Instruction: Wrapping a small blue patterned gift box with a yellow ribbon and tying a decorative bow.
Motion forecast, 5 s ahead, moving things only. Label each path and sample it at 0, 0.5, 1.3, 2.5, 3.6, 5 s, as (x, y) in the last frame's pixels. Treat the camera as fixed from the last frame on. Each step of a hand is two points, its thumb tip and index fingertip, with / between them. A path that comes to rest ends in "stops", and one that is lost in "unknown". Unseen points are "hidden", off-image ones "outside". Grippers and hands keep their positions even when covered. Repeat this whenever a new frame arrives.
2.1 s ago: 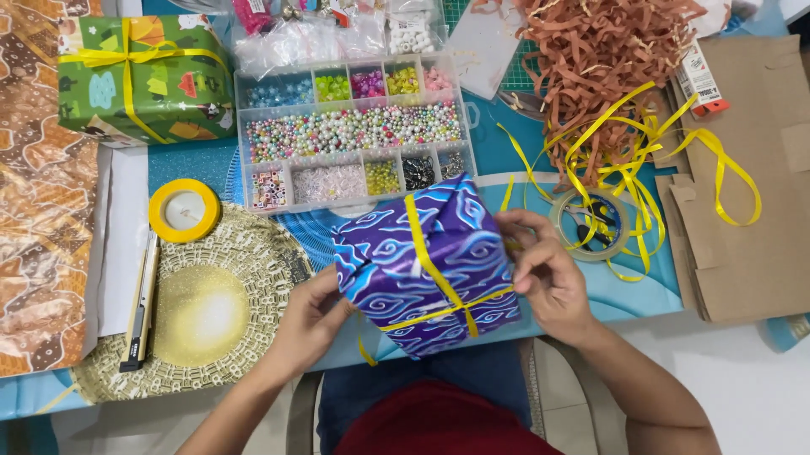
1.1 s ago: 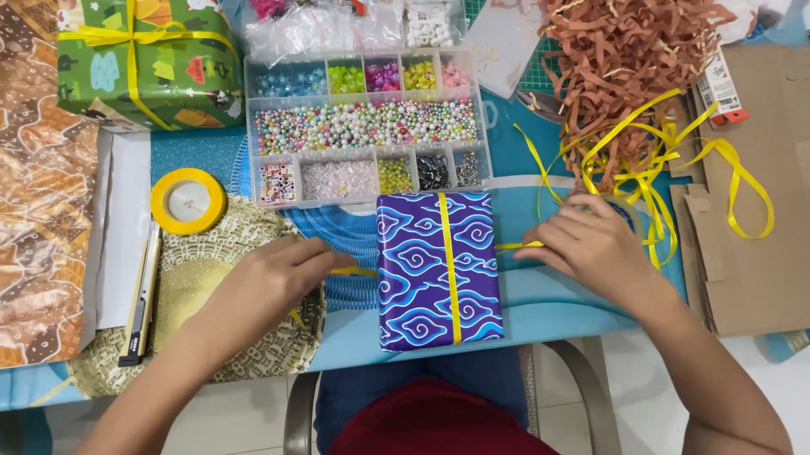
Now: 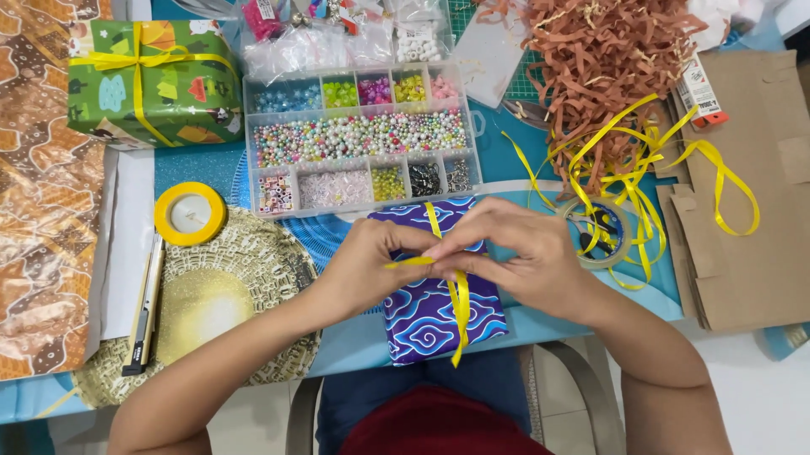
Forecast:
left hand: (450, 270)/(460, 255) (442, 257)/(457, 245) (444, 282)/(448, 276) (444, 276)/(444, 268) (422, 250)/(425, 248) (434, 263)/(441, 260)
right hand: (438, 262)/(431, 254) (460, 261)/(461, 258) (498, 193)/(493, 184) (472, 257)/(461, 244) (477, 300)/(447, 290) (496, 289)/(456, 280)

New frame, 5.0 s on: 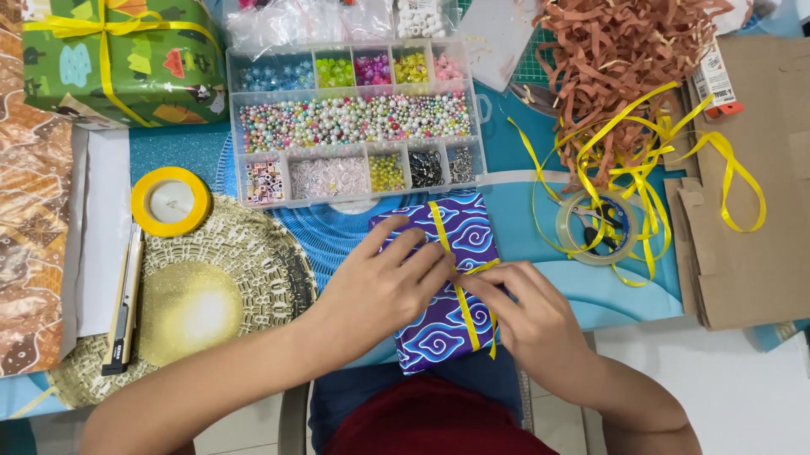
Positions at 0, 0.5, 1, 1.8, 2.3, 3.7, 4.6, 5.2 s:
left hand: (437, 262)/(444, 259) (435, 271)/(455, 274) (429, 271)/(446, 272) (428, 272)/(446, 276) (431, 275)/(443, 277) (420, 281)/(404, 273) (461, 291)/(456, 283) (463, 296)/(466, 293)
right hand: (500, 289)/(459, 278) (483, 289)/(485, 272) (584, 220)/(582, 219) (497, 281)/(492, 262) (479, 306)/(471, 297) (473, 295)/(467, 302) (469, 304)/(459, 304) (470, 303)/(461, 299)

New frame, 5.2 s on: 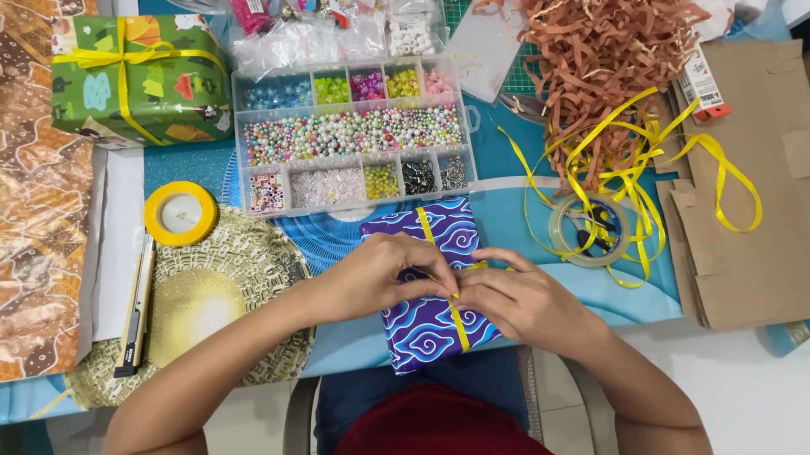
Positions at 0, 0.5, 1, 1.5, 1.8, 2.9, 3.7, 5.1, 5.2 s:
left hand: (452, 295)/(455, 293) (443, 286)/(447, 285) (445, 289)/(432, 263) (438, 287)/(430, 255) (440, 286)/(428, 257) (440, 285)/(426, 256) (438, 287)/(423, 258) (435, 281)/(433, 237) (436, 281)/(433, 238)
right hand: (461, 303)/(452, 299) (463, 302)/(455, 302) (454, 271)/(449, 268) (444, 282)/(434, 282) (455, 279)/(452, 280) (452, 277)/(447, 282) (448, 279)/(449, 277) (445, 291)/(444, 290) (446, 290)/(445, 289)

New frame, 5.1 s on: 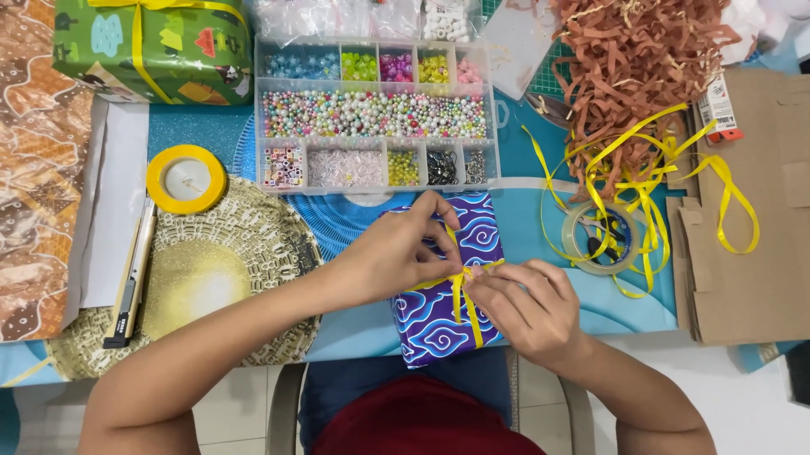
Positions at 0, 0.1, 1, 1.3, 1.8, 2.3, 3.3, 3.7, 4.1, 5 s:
left hand: (458, 273)/(458, 228) (459, 274)/(459, 229) (454, 257)/(446, 227) (453, 256)/(443, 226) (439, 232)/(435, 225) (441, 242)/(439, 224) (433, 288)/(435, 253) (426, 281)/(417, 250) (425, 274)/(412, 249) (441, 278)/(445, 252)
right hand: (465, 284)/(466, 283) (466, 283)/(467, 282) (474, 289)/(484, 300) (474, 291)/(500, 320) (478, 307)/(510, 326) (488, 319)/(512, 304) (472, 281)/(484, 275) (488, 280)/(498, 265) (488, 278)/(493, 257) (463, 281)/(474, 271)

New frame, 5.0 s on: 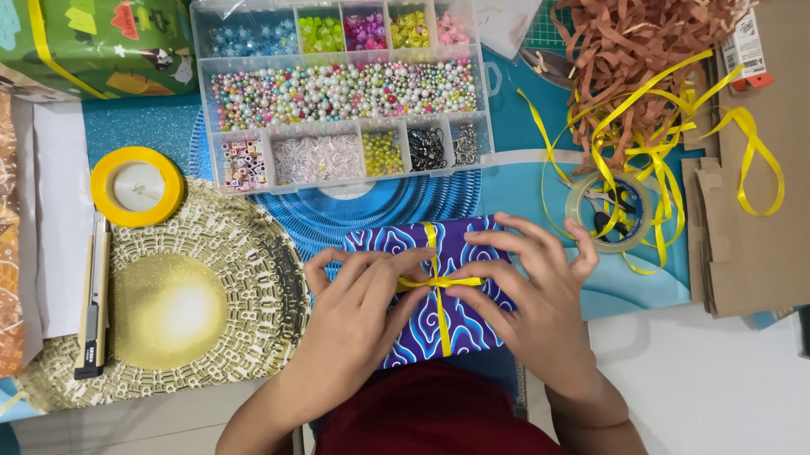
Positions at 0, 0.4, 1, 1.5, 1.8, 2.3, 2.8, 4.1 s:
left hand: (426, 288)/(428, 260) (418, 284)/(412, 275) (419, 291)/(394, 267) (382, 282)/(366, 276) (417, 286)/(413, 264) (419, 282)/(423, 252) (411, 277)/(401, 276) (439, 287)/(443, 266)
right hand: (451, 287)/(463, 276) (450, 289)/(459, 298) (452, 290)/(463, 281) (517, 284)/(517, 284) (450, 299)/(461, 297) (429, 285)/(447, 287) (436, 281)/(451, 289) (470, 295)/(461, 295)

